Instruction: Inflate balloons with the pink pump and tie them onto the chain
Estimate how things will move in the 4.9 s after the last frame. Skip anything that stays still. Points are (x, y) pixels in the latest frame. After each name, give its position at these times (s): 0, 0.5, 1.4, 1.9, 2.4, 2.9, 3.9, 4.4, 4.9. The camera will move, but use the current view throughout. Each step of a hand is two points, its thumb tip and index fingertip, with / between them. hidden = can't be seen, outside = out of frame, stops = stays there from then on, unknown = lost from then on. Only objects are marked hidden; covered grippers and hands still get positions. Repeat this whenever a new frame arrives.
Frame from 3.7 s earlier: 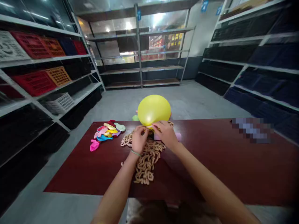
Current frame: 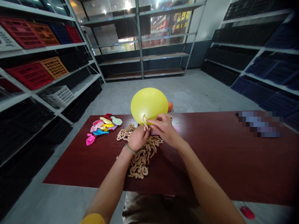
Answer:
yellow inflated balloon: (149, 106) (148, 106) (147, 106) (148, 106) (142, 109) (145, 109) (151, 108) (157, 106) (155, 106)
tan elastic loop: (145, 121) (150, 123) (149, 131) (149, 132) (146, 130) (147, 131) (148, 131) (148, 129) (148, 128)
left hand: (149, 129)/(150, 130) (147, 126)/(150, 129) (150, 130)/(151, 128) (149, 132)/(151, 130) (146, 128)/(145, 127) (146, 130)/(145, 128) (147, 129)/(148, 128) (146, 127)/(146, 127) (145, 126)/(146, 126)
right hand: (153, 125)/(147, 122) (155, 122)/(153, 122) (154, 125)/(150, 125) (154, 128)/(151, 129) (150, 129)/(149, 131) (150, 128)/(148, 127) (155, 128)/(153, 129) (155, 126)/(154, 125) (156, 127)/(157, 130)

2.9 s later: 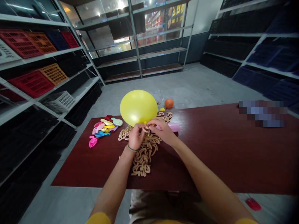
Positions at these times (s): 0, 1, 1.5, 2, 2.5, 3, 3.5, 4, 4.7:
yellow inflated balloon: (139, 108) (144, 106) (150, 104) (148, 104) (143, 97) (116, 46) (104, 118) stops
tan elastic loop: (146, 129) (148, 129) (148, 127) (147, 127) (143, 119) (133, 80) hidden hidden hidden
pale mint-white balloon: (117, 121) (117, 121) (117, 121) (117, 121) (117, 121) (117, 121) (117, 121) (118, 123) (127, 119)
pink hand pump: (172, 128) (172, 128) (172, 128) (172, 128) (172, 128) (172, 128) (172, 128) (152, 129) (150, 123)
left hand: (145, 128)/(144, 126) (147, 128)/(148, 126) (145, 126)/(146, 126) (144, 125)/(145, 125) (142, 120)/(142, 119) (149, 105)/(148, 96) (122, 125)/(123, 122) (119, 126)/(121, 121) (119, 116)/(125, 117)
right hand: (149, 126)/(147, 126) (154, 126)/(153, 128) (154, 124)/(153, 124) (155, 125)/(156, 128) (163, 119)/(160, 118) (162, 120)/(159, 119) (153, 131)/(152, 125) (157, 130)/(153, 122) (156, 125)/(154, 113)

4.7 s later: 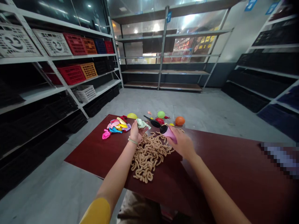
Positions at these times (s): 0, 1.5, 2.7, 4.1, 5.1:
pale mint-white balloon: (142, 124) (134, 124) (135, 123) (148, 123) (150, 115)
pink hand pump: (169, 133) (170, 141) (170, 140) (172, 140) (177, 141)
left hand: (136, 119)/(140, 121) (141, 123)/(134, 122) (145, 124)/(131, 119) (149, 124)/(157, 125) (158, 112)/(159, 117)
right hand: (169, 137)/(169, 125) (171, 147)/(171, 136) (171, 146)/(171, 135) (170, 146)/(174, 135) (170, 150)/(172, 141)

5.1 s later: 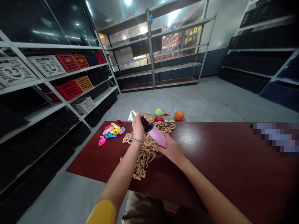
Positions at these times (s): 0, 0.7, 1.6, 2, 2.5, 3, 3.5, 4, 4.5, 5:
pale mint-white balloon: (132, 116) (105, 110) (130, 114) (107, 109) (125, 113) (126, 108) (101, 104) (119, 105) (126, 107) (98, 95)
left hand: (138, 112)/(142, 116) (121, 111)/(120, 114) (141, 120)/(140, 123) (122, 112)/(120, 115) (137, 118)/(137, 122) (141, 115)/(140, 121) (119, 109)/(119, 114) (135, 112)/(135, 117) (144, 115)/(146, 121) (127, 105)/(129, 111)

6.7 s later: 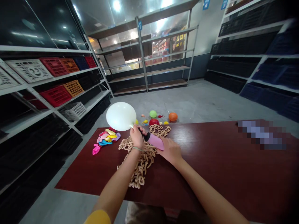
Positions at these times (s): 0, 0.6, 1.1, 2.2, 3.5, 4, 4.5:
pale mint-white balloon: (121, 116) (115, 117) (81, 101) (125, 106) (112, 117) (98, 111) (125, 104)
left hand: (138, 122)/(139, 128) (136, 123)/(138, 129) (116, 113)/(117, 118) (142, 118)/(143, 123) (133, 118)/(135, 124) (124, 112)/(126, 118) (141, 117)/(142, 123)

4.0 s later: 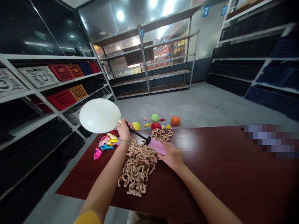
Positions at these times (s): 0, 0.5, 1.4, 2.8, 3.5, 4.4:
pale mint-white balloon: (100, 116) (127, 109) (111, 119) (113, 115) (114, 120) (117, 120)
left hand: (125, 117)/(127, 122) (142, 122)/(143, 127) (132, 120)/(133, 125) (138, 120)/(140, 127) (137, 123)/(139, 130) (139, 126)/(142, 130)

